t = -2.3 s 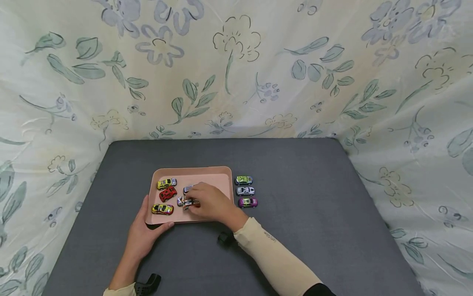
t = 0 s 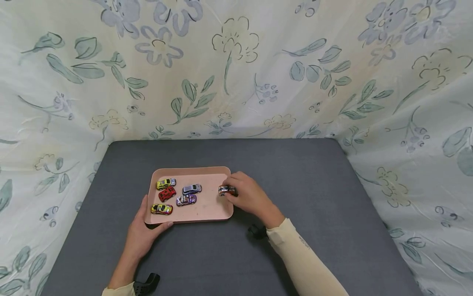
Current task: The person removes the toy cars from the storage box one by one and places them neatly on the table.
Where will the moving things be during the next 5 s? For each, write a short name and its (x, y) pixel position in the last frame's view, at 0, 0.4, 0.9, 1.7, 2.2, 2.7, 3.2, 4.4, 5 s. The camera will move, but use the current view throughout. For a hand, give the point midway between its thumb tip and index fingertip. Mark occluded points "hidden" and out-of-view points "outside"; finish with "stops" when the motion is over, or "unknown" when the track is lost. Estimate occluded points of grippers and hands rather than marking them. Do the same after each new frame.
orange and white toy car: (228, 190) (237, 191) (245, 191) (259, 192) (266, 195) (268, 198) stops
right hand: (225, 192) (234, 192) (242, 192) (258, 194) (264, 196) (268, 199) (267, 202) (266, 201) (260, 198)

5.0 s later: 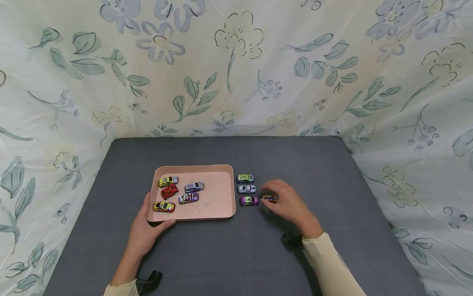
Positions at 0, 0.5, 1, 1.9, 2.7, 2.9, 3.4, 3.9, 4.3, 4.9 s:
right hand: (263, 196) (249, 193) (236, 193) (216, 192) (204, 194) (200, 194) (196, 196) (191, 196) (189, 198) (189, 199)

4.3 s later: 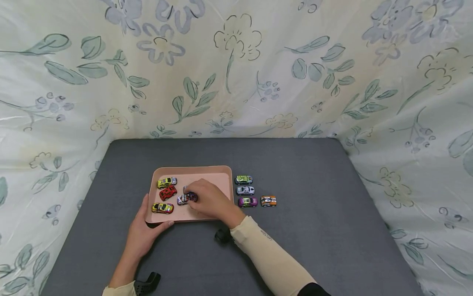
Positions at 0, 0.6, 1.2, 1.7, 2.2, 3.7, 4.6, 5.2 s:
purple and white toy car: (187, 198) (187, 199) (188, 199) (189, 199) (192, 198) (218, 186) (246, 183) (261, 184)
right hand: (187, 198) (187, 199) (188, 199) (189, 198) (191, 198) (219, 187) (247, 183) (261, 184)

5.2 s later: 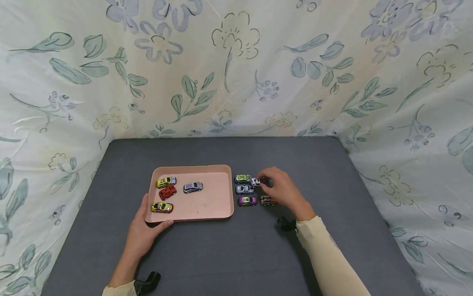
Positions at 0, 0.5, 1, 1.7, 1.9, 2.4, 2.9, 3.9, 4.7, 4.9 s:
purple and white toy car: (259, 182) (265, 184) (265, 187) (266, 188) (266, 188) (266, 189) (266, 188) hidden hidden hidden
right hand: (260, 183) (265, 185) (267, 187) (267, 188) (267, 188) (267, 188) (267, 187) (251, 180) (237, 176) (234, 175)

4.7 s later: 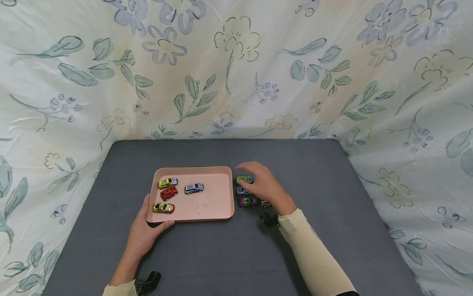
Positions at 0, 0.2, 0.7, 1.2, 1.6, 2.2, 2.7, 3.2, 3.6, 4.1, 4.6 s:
right hand: (238, 176) (235, 176) (229, 174) (220, 174) (213, 177) (205, 180) (199, 180) (196, 183) (193, 186) stops

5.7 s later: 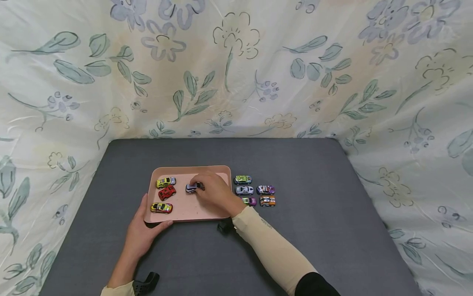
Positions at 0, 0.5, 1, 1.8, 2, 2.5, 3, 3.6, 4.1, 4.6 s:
silver-blue toy car: (194, 187) (201, 184) (212, 179) (224, 175) (227, 174) (236, 174) (246, 173) (257, 171) (261, 173) (262, 176)
right hand: (194, 187) (200, 183) (210, 180) (223, 175) (227, 174) (236, 175) (245, 174) (257, 171) (261, 174) (263, 176)

